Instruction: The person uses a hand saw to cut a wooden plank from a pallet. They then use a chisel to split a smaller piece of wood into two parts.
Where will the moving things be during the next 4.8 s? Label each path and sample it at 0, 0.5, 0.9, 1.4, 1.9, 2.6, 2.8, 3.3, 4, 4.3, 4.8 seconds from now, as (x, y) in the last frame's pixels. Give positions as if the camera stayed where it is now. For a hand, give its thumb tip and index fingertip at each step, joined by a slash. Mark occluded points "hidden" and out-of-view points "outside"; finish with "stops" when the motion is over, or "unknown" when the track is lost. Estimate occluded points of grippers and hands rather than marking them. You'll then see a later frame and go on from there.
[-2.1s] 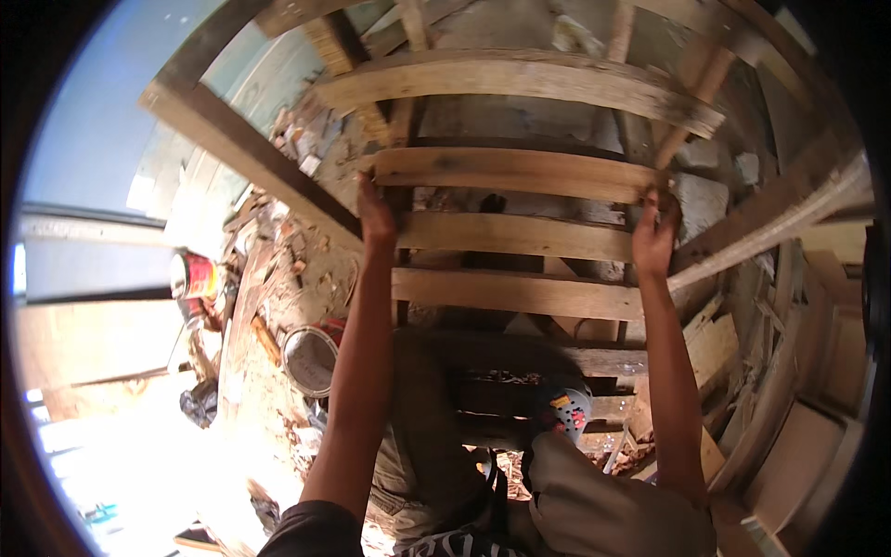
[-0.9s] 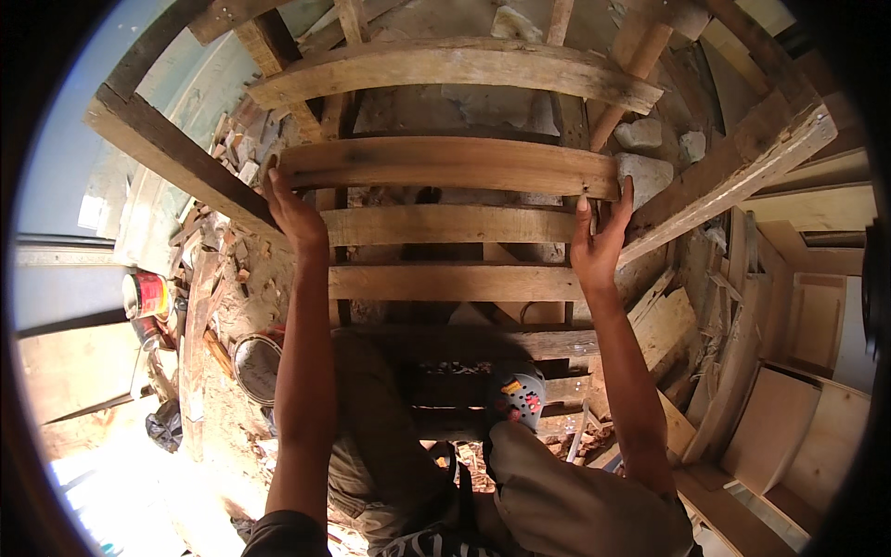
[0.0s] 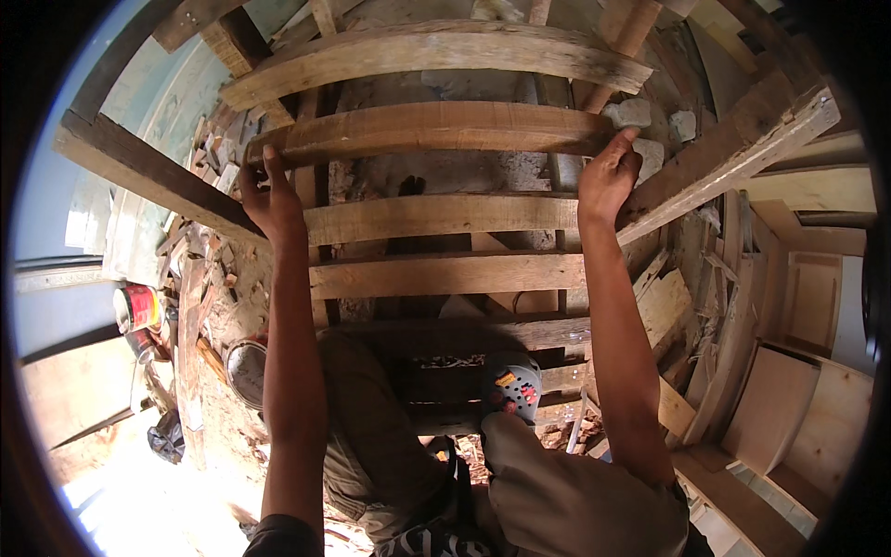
reddish-brown wooden plank: (434, 127) (448, 144) (431, 148) (432, 145) (442, 141) (441, 145) (441, 138) (443, 141) (460, 144) stops
hand saw with orange handle: hidden hidden hidden hidden hidden hidden hidden hidden hidden (633, 482) (595, 480)
left hand: (271, 148)/(265, 146) (291, 148)/(271, 167) (279, 175)/(278, 171) (286, 163)/(289, 159) (289, 162)/(292, 162) (288, 167)/(287, 164) (285, 162)/(287, 158) (280, 170)/(285, 165) (300, 167)/(284, 154) (481, 267)/(488, 240) (600, 464)/(606, 460)
right hand: (621, 128)/(611, 138) (614, 139)/(604, 131) (593, 151)/(597, 141) (595, 152)/(602, 140) (592, 154)/(597, 149) (588, 157)/(590, 151) (595, 154)/(592, 147) (595, 155)/(596, 149) (556, 186)/(600, 159) (549, 352)/(580, 326) (559, 472)/(569, 481)

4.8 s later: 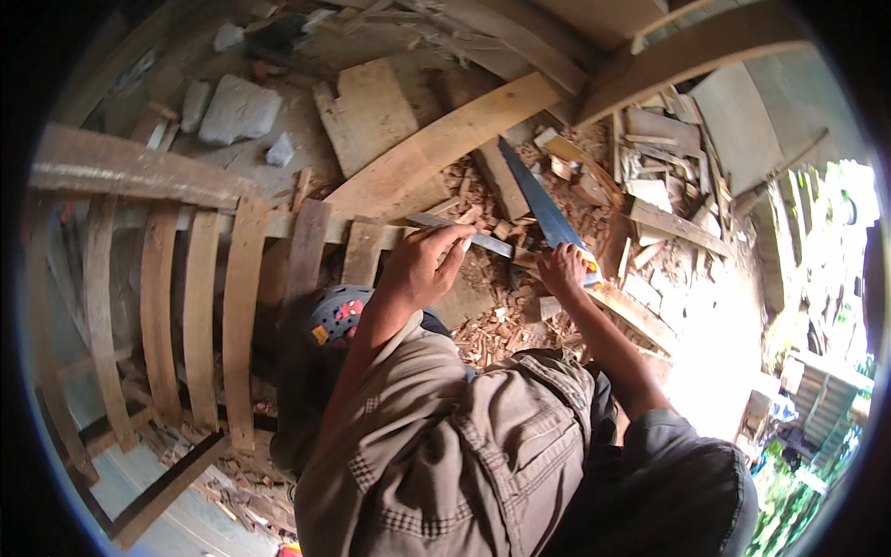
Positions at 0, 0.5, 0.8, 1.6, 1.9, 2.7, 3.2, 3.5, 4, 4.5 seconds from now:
hand saw with orange handle: (554, 223) (571, 228) (545, 244) (160, 234) (176, 237) (193, 235) (175, 236) (179, 235) (193, 236) (175, 237)
left hand: (461, 244)/(467, 231) (324, 238)/(332, 228) (177, 288)/(179, 278) (170, 233)/(157, 251) stops
right hand: (538, 254)/(560, 244) (588, 271)/(593, 254) (604, 286)/(605, 283) (291, 210)/(267, 192) (302, 213)/(276, 201) (316, 213)/(287, 204) (303, 220)/(275, 213) (303, 220)/(276, 210) (315, 221)/(287, 212) (297, 215)/(273, 208)

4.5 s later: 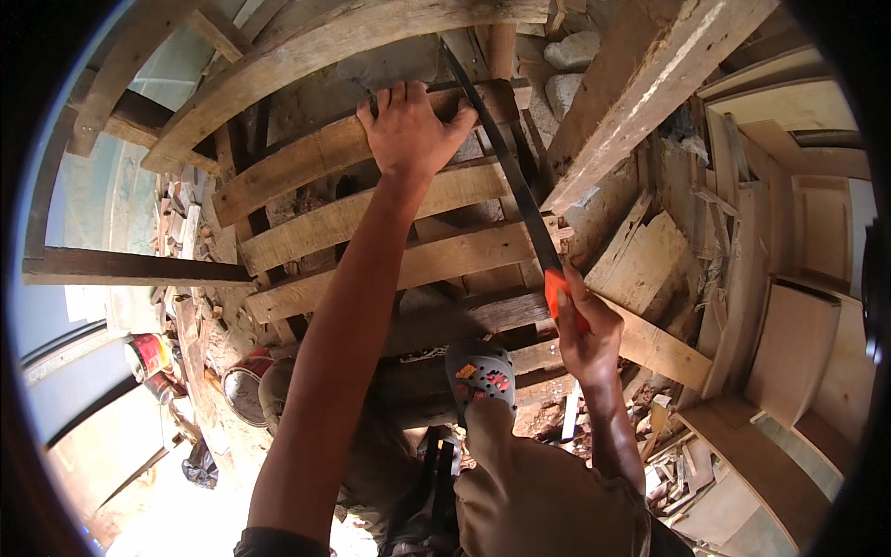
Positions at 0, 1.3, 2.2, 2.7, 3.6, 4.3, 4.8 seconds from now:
reddish-brown wooden plank: (356, 139) (346, 151) (362, 136) (356, 138) (302, 166) (302, 166) (371, 134)
hand saw with orange handle: (521, 192) (411, 263) (422, 308) (447, 344) (188, 289) (253, 284) (284, 326)
left hand: (465, 115)/(420, 93) (350, 257)/(332, 235) (231, 202)/(228, 200) (227, 203)/(219, 204) (199, 312)/(172, 282) (228, 279)/(217, 249) (204, 221)/(214, 202)
right hand: (565, 305)/(566, 277) (484, 399)/(487, 337) (498, 416)/(495, 383) (490, 403)/(484, 357) (292, 361)/(281, 322) (369, 449)/(354, 407) (292, 431)/(299, 431)

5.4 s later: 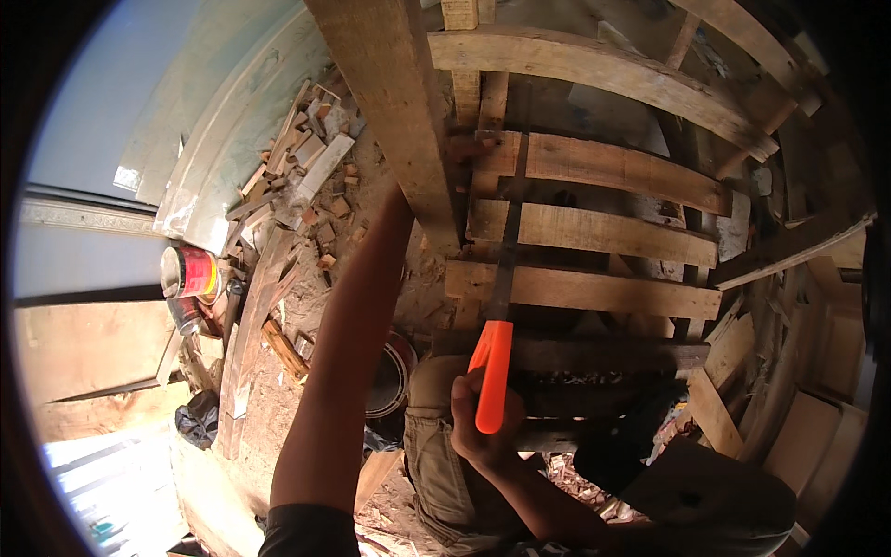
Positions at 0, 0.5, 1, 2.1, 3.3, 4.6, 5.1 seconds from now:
hand saw with orange handle: (507, 265) (494, 228) (500, 231) (490, 241) (500, 253) (499, 255) (503, 262)
right hand: (454, 389)/(459, 392) (438, 345)/(450, 354) (456, 337)/(468, 355) (436, 356)/(452, 368) (435, 366)/(448, 372) (449, 368)/(465, 382) (451, 379)/(463, 386)

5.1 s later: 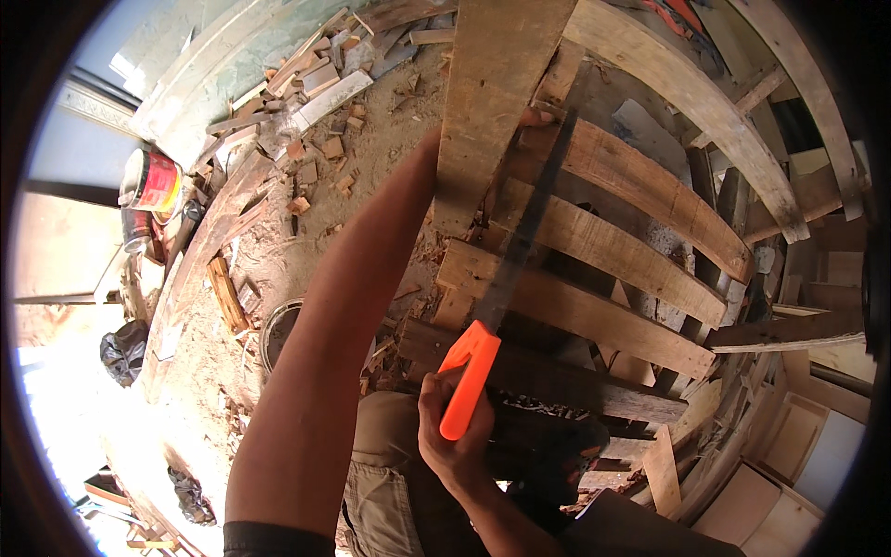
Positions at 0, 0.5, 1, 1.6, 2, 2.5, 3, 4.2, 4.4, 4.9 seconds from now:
reddish-brown wooden plank: (646, 185) (648, 183) (647, 184) (648, 184) (649, 190) (650, 185) (646, 187) (662, 202) (666, 198) (662, 204)
hand saw with orange handle: (517, 258) (518, 247) (515, 266) (517, 261) (509, 266) (506, 245) (506, 269) (774, 349) hidden hidden
left hand: (556, 119)/(535, 95) (536, 112)/(538, 97) (525, 119)/(543, 95) (553, 118)/(545, 100) (540, 127)/(532, 99) (547, 114)/(532, 93) (551, 117)/(537, 88) (576, 249)/(572, 224) (631, 209)/(638, 148) (628, 207)/(620, 144)
right hand: (419, 382)/(431, 394) (420, 372)/(430, 382) (425, 383)/(434, 399) (426, 381)/(433, 396) (412, 376)/(425, 382) (411, 363)/(423, 371) (414, 379)/(427, 390) (611, 428)/(606, 440) (717, 465)/(708, 476) (733, 505)/(725, 507)

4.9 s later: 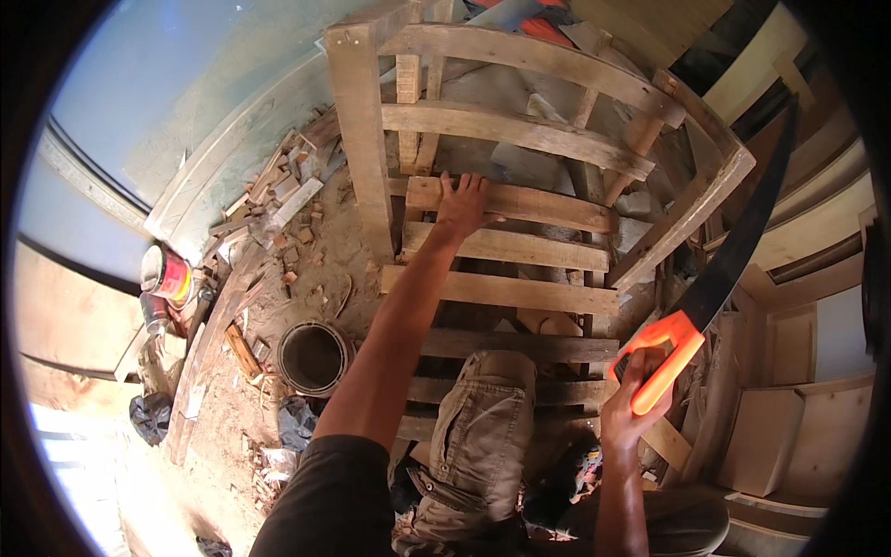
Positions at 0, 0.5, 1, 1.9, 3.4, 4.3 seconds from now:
reddish-brown wooden plank: (515, 203) (523, 260) (530, 256) (515, 258) (508, 261) (500, 263)
hand saw with orange handle: (727, 265) (697, 328) (558, 301) (453, 321) (463, 340) (465, 316)
left hand: (499, 216)/(481, 178) (515, 278)/(494, 240) (478, 265)/(456, 243) (439, 275)/(420, 260) stops
right hand: (640, 357)/(634, 363) (636, 414)/(632, 419) (537, 392)/(538, 403) (454, 400)/(456, 403) (459, 411)/(461, 414) (465, 406)/(465, 403)

